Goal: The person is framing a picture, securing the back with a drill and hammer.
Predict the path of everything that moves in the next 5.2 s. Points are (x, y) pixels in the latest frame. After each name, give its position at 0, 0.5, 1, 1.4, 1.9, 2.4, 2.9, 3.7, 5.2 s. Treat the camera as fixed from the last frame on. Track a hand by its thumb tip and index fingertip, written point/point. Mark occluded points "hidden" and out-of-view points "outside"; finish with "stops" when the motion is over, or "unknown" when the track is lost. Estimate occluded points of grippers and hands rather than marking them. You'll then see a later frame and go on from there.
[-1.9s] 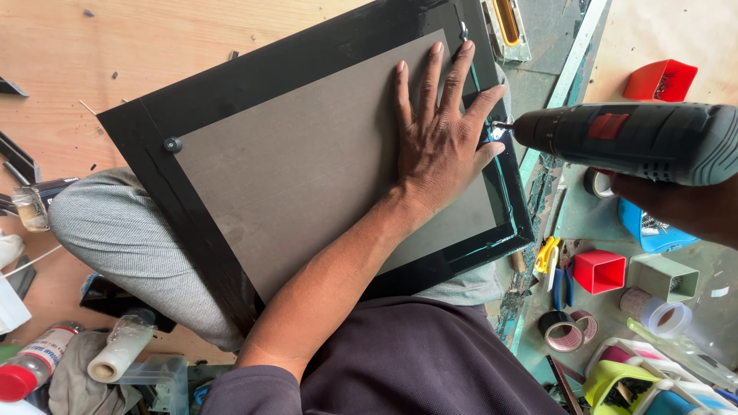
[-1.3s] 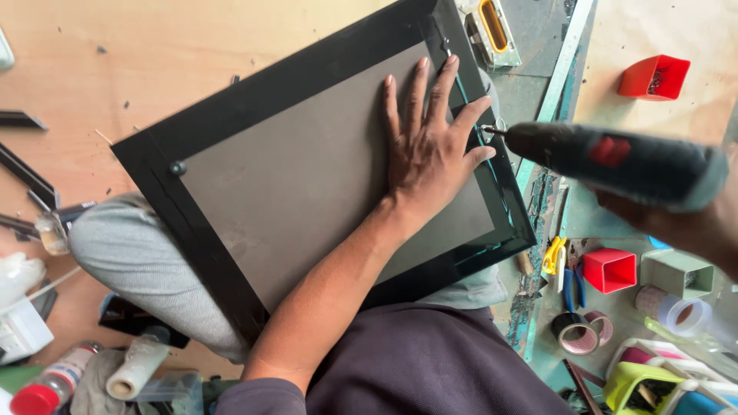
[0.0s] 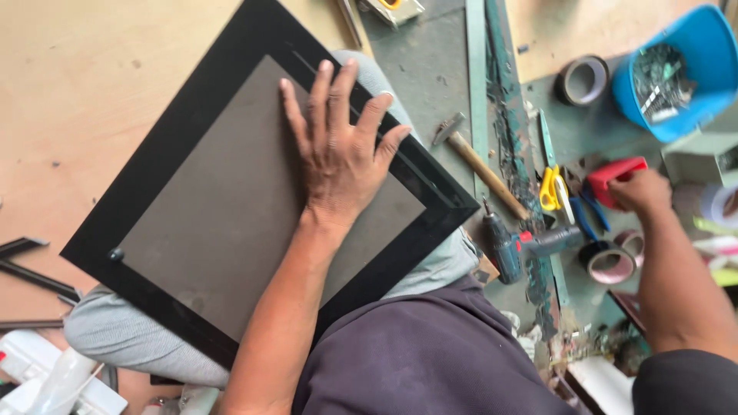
black picture frame with portrait: (268, 196) (263, 196) (255, 208) (255, 212) (252, 209) stops
cordless drill: (515, 244) (515, 244) (515, 244) (515, 244) (515, 244) (515, 244) (515, 244) (515, 244) (559, 151)
left hand: (410, 126)/(386, 100) (399, 131)/(375, 91) (397, 137)/(339, 77) (389, 138)/(331, 81) (387, 134)/(328, 76) (387, 137)/(331, 77) (385, 135)/(327, 78) (383, 137)/(347, 88) (364, 111)/(355, 105)
right hand: (611, 182)/(618, 186) (617, 166)/(626, 171) (604, 131)/(613, 136) (501, 88)/(499, 88) (398, 96)/(395, 93) (385, 100)/(382, 95) (372, 104)/(365, 99) (371, 106)/(363, 97) (547, 179)/(550, 170)

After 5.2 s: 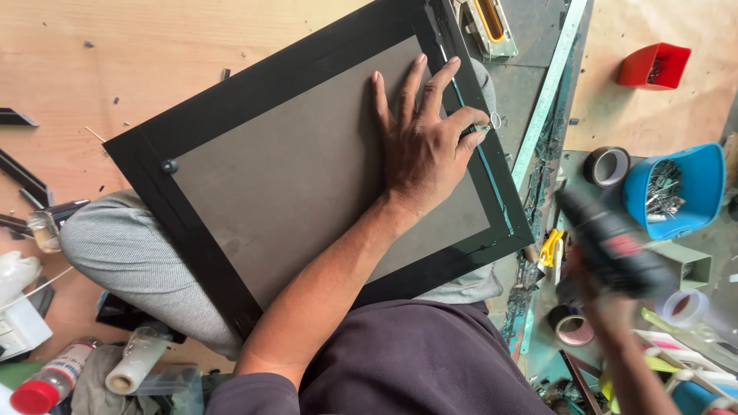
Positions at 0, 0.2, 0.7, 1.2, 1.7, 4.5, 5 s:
black picture frame with portrait: (325, 171) (328, 167) (321, 165) (317, 164) (317, 163) (310, 170) (306, 171)
cordless drill: (613, 244) (656, 195) (616, 152) (608, 148) (608, 141) (610, 148) (604, 145)
left hand: (481, 136)/(480, 127) (483, 133)/(481, 126) (479, 126)/(479, 122) (477, 125)/(479, 121) (477, 122)/(479, 121) (485, 155)/(482, 86) (481, 155)/(478, 90)
right hand: (571, 261)/(575, 255) (627, 228)/(634, 216) (623, 196)/(617, 178) (621, 196)/(612, 170) (621, 184)/(614, 153) (670, 179)/(663, 150) (605, 189)/(598, 165)

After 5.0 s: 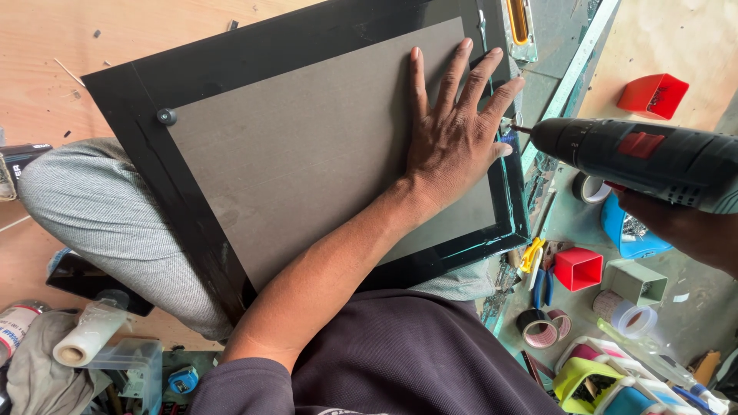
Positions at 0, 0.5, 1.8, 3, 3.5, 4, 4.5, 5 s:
black picture frame with portrait: (325, 148) (337, 153) (515, 60) hidden hidden hidden outside outside
cordless drill: (637, 156) (641, 158) (559, 320) stops
clear plastic jar: (625, 312) (625, 312) (625, 312) hidden (658, 244) (666, 254) (655, 257) (692, 277)
left hand: (510, 152)/(521, 83) (511, 154)/(525, 89) (613, 49)/(587, 18) unknown
right hand: (620, 199)/(616, 175) (606, 196)/(609, 160) (520, 302)/(532, 288) (718, 199)/(719, 206) (621, 236)/(620, 243) (646, 217)/(636, 224) (610, 223)/(615, 223) (632, 211)/(637, 210)

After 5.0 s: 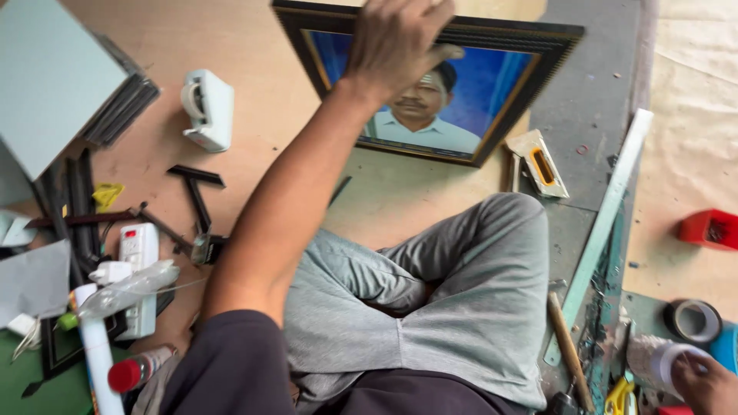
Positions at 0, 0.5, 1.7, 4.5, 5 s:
black picture frame with portrait: (421, 86) (386, 96) (347, 84) hidden hidden
wooden-handled hammer: (568, 349) (568, 349) (568, 349) hidden (563, 80)
clear plastic jar: (664, 363) (505, 228) stops
left hand: (475, 63)/(447, 17) (433, 87)/(418, 46) (492, 88)/(462, 63) unknown

